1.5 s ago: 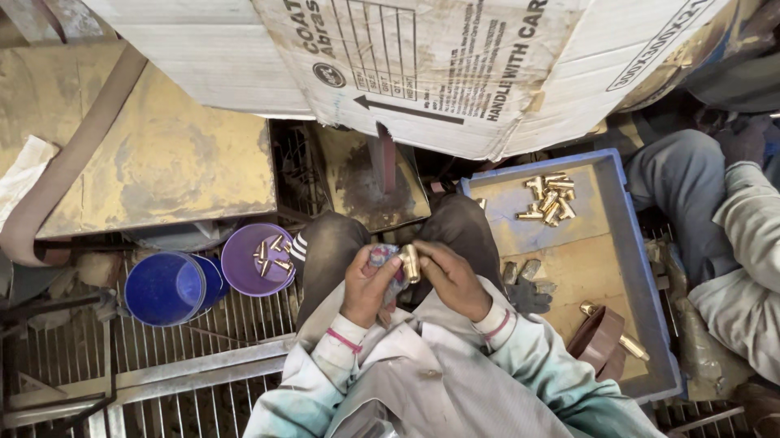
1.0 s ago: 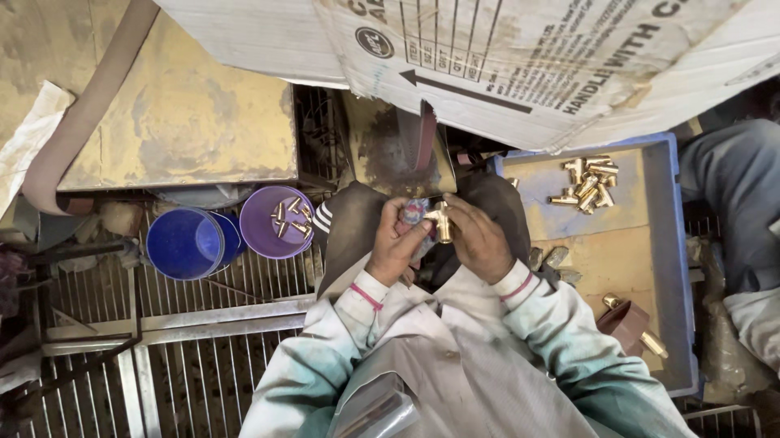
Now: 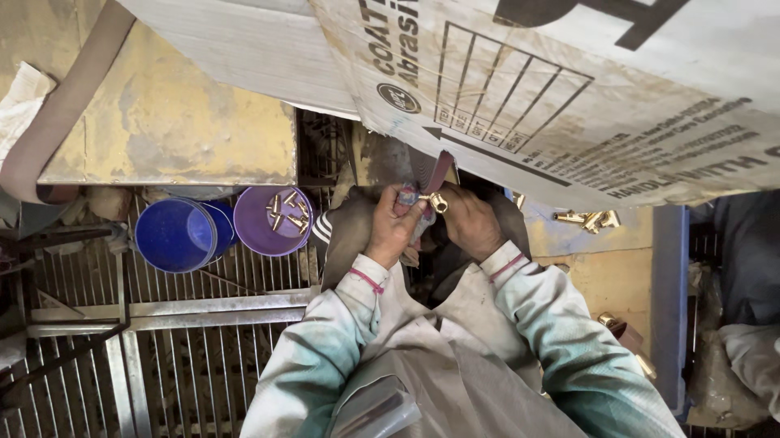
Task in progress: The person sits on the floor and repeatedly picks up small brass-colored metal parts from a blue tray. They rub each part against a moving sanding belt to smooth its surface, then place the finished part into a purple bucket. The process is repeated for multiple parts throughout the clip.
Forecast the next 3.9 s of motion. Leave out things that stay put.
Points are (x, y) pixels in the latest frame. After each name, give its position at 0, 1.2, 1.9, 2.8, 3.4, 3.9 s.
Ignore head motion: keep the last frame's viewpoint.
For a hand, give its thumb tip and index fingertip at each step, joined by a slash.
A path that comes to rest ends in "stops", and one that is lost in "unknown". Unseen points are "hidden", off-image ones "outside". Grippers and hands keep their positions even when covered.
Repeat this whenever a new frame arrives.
brass tee fitting: (436, 202) (422, 201) (428, 264) hidden hidden hidden
blue and red rag: (407, 201) (400, 200) (389, 243) (271, 277) (341, 275) (301, 270)
left hand: (423, 205)/(415, 194) (417, 201)/(411, 193) (388, 247)/(388, 219) (268, 274)/(271, 268) (362, 288)/(335, 260) (321, 267)/(306, 255)
right hand: (442, 205)/(438, 190) (435, 188)/(427, 187) (438, 274)/(453, 263) (406, 291)/(405, 279) (532, 246)/(533, 235) (537, 230)/(554, 216)

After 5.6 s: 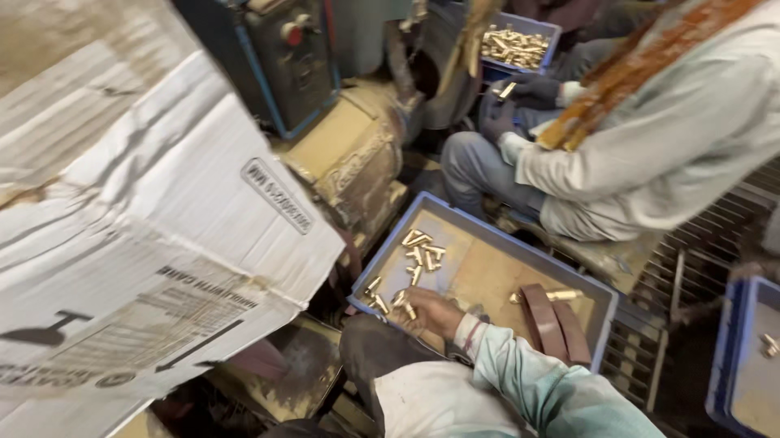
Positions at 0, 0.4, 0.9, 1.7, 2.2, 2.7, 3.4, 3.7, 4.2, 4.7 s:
brass tee fitting: (405, 304) (346, 355) (356, 343) (336, 343) (322, 330) (324, 322) (330, 325) (330, 327) (334, 334) (340, 358)
blue and red rag: hidden (327, 384) (337, 363) (330, 359) (310, 345) (311, 341) (313, 341) (312, 342) (319, 348) (329, 376)
left hand: (299, 404)/(273, 407) (345, 387)/(330, 373) (352, 368)/(337, 357) (340, 358)/(331, 352) (322, 339)/(316, 336) (322, 332)/(315, 332) (324, 331)/(316, 327) (322, 332)/(314, 329) (330, 339)/(319, 339) (349, 373)/(324, 363)
right hand: (408, 297)/(397, 299) (360, 357)/(346, 345) (364, 341)/(350, 330) (347, 342)/(330, 335) (334, 321)/(319, 316) (332, 320)/(320, 314) (329, 322)/(322, 317) (324, 316)/(328, 322) (333, 324)/(333, 329) (349, 360)/(332, 349)

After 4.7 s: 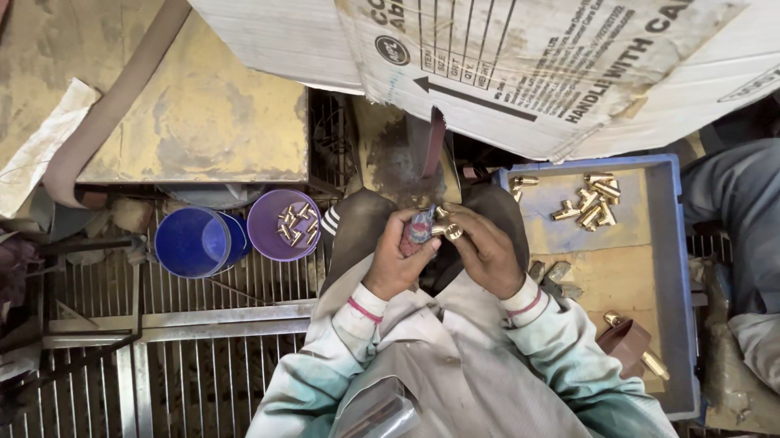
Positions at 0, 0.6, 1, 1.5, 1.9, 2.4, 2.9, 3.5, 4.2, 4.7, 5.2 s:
brass tee fitting: (446, 226) (446, 219) (439, 191) (438, 197) (451, 228) (443, 256) (443, 227) (439, 190) (433, 184) (432, 188) (444, 211)
blue and red rag: (419, 227) (420, 220) (415, 194) (414, 197) (421, 228) (414, 253) (416, 221) (414, 188) (412, 184) (409, 184) (414, 204)
left hand: (436, 242)/(425, 215) (436, 232)/(421, 212) (431, 200)/(422, 190) (429, 200)/(422, 198) (440, 242)/(431, 214) (433, 263)/(427, 239) (430, 229)/(425, 211) (429, 190)/(423, 183) (427, 187)/(420, 181) (424, 184)/(419, 179) (422, 217)/(410, 196)
right hand: (451, 235)/(450, 215) (450, 227)/(450, 205) (442, 198)/(444, 180) (441, 199)/(439, 190) (454, 233)/(455, 211) (454, 253)/(439, 244) (456, 235)/(448, 214) (453, 195)/(443, 174) (439, 185)/(441, 174) (439, 174)/(434, 171) (452, 216)/(455, 205)

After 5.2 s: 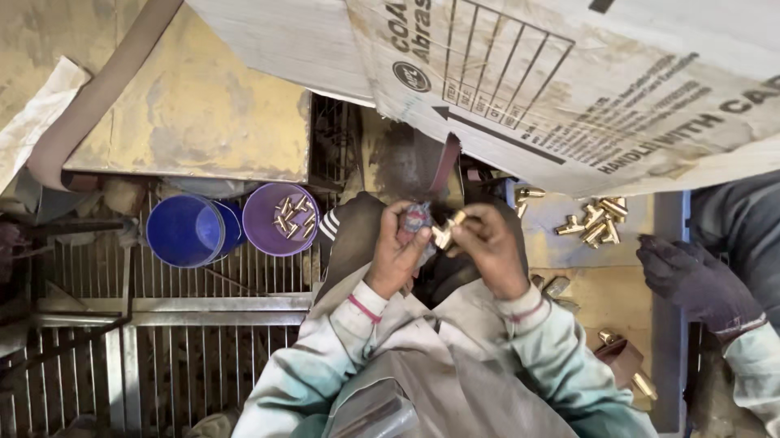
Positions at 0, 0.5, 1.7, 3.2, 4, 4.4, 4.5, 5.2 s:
brass tee fitting: (446, 229) (442, 273) (397, 287) hidden hidden hidden hidden hidden
brass tee fitting: (569, 226) (569, 226) (569, 226) (569, 226) (534, 250) (496, 264) (459, 279) (425, 278)
blue and red rag: (416, 220) (399, 250) hidden (387, 270) (395, 271) (399, 272) (400, 277) (401, 265)
left hand: (424, 235)/(411, 211) (398, 260)/(401, 231) (423, 280)/(420, 266) (401, 278)/(396, 269) (408, 280)/(404, 271) (410, 284)/(408, 266) (412, 288)/(410, 266) (415, 279)/(407, 259)
right hand: (455, 235)/(458, 223) (451, 288)/(464, 263) (415, 278)/(396, 272) (533, 250)/(545, 244) (527, 245)/(535, 243) (497, 269)/(493, 243) (461, 282)/(462, 253) (434, 274)/(433, 255)

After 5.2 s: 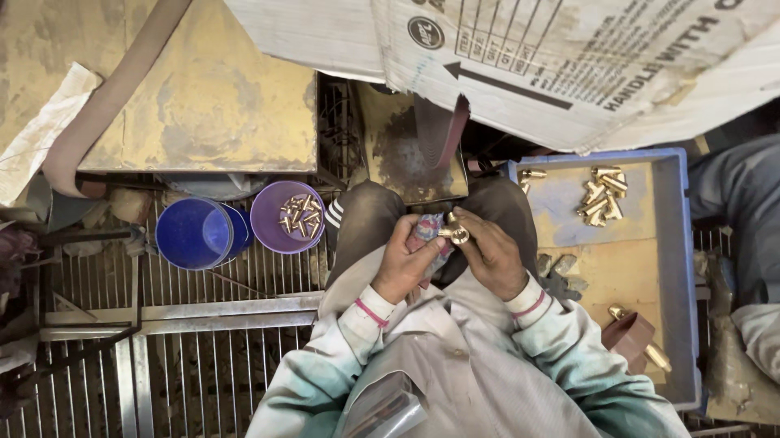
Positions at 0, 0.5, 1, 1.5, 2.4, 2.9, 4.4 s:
brass tee fitting: (455, 231) (456, 190) (451, 176) (446, 177) (445, 183) (456, 199) (450, 184)
blue and red rag: (425, 231) (429, 194) (425, 177) (424, 180) (419, 180) (427, 201) (424, 181)
left hand: (440, 243)/(430, 225) (441, 203)/(435, 192) (441, 181)/(435, 174) (440, 183)/(434, 172) (434, 180)/(427, 176) (443, 216)/(429, 195) (440, 183)/(434, 174)
right hand: (459, 236)/(459, 215) (463, 197)/(460, 179) (458, 183)/(459, 167) (452, 183)/(453, 173) (449, 173)/(444, 183) (459, 211)/(454, 191) (463, 190)/(455, 171)

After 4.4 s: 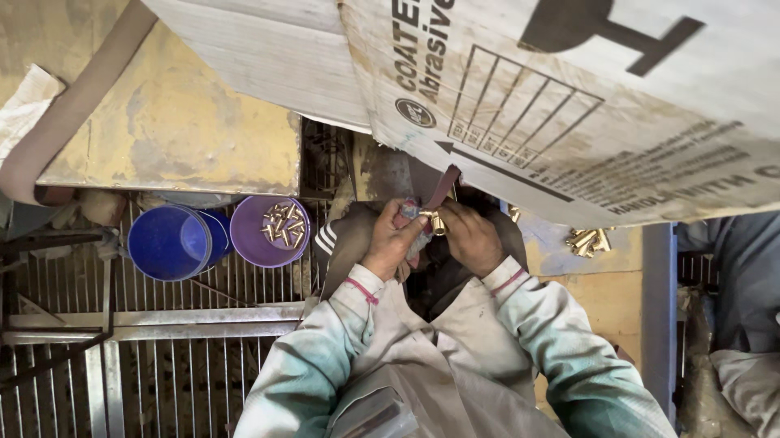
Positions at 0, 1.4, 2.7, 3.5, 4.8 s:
brass tee fitting: (434, 220) (424, 213) (278, 255) hidden hidden
blue and red rag: (408, 213) (399, 209) (265, 276) (418, 286) (422, 283)
bunch of brass fittings: (589, 241) (589, 241) (589, 241) (589, 241) (533, 226)
left hand: (424, 216)/(418, 205) (415, 215)/(408, 206) (286, 268)/(279, 261) (432, 299)/(430, 285) (433, 295)/(431, 286)
right hand: (447, 223)/(439, 205) (431, 199)/(424, 204) (409, 301)/(409, 290) (527, 255)/(528, 250) (527, 241)/(535, 224)

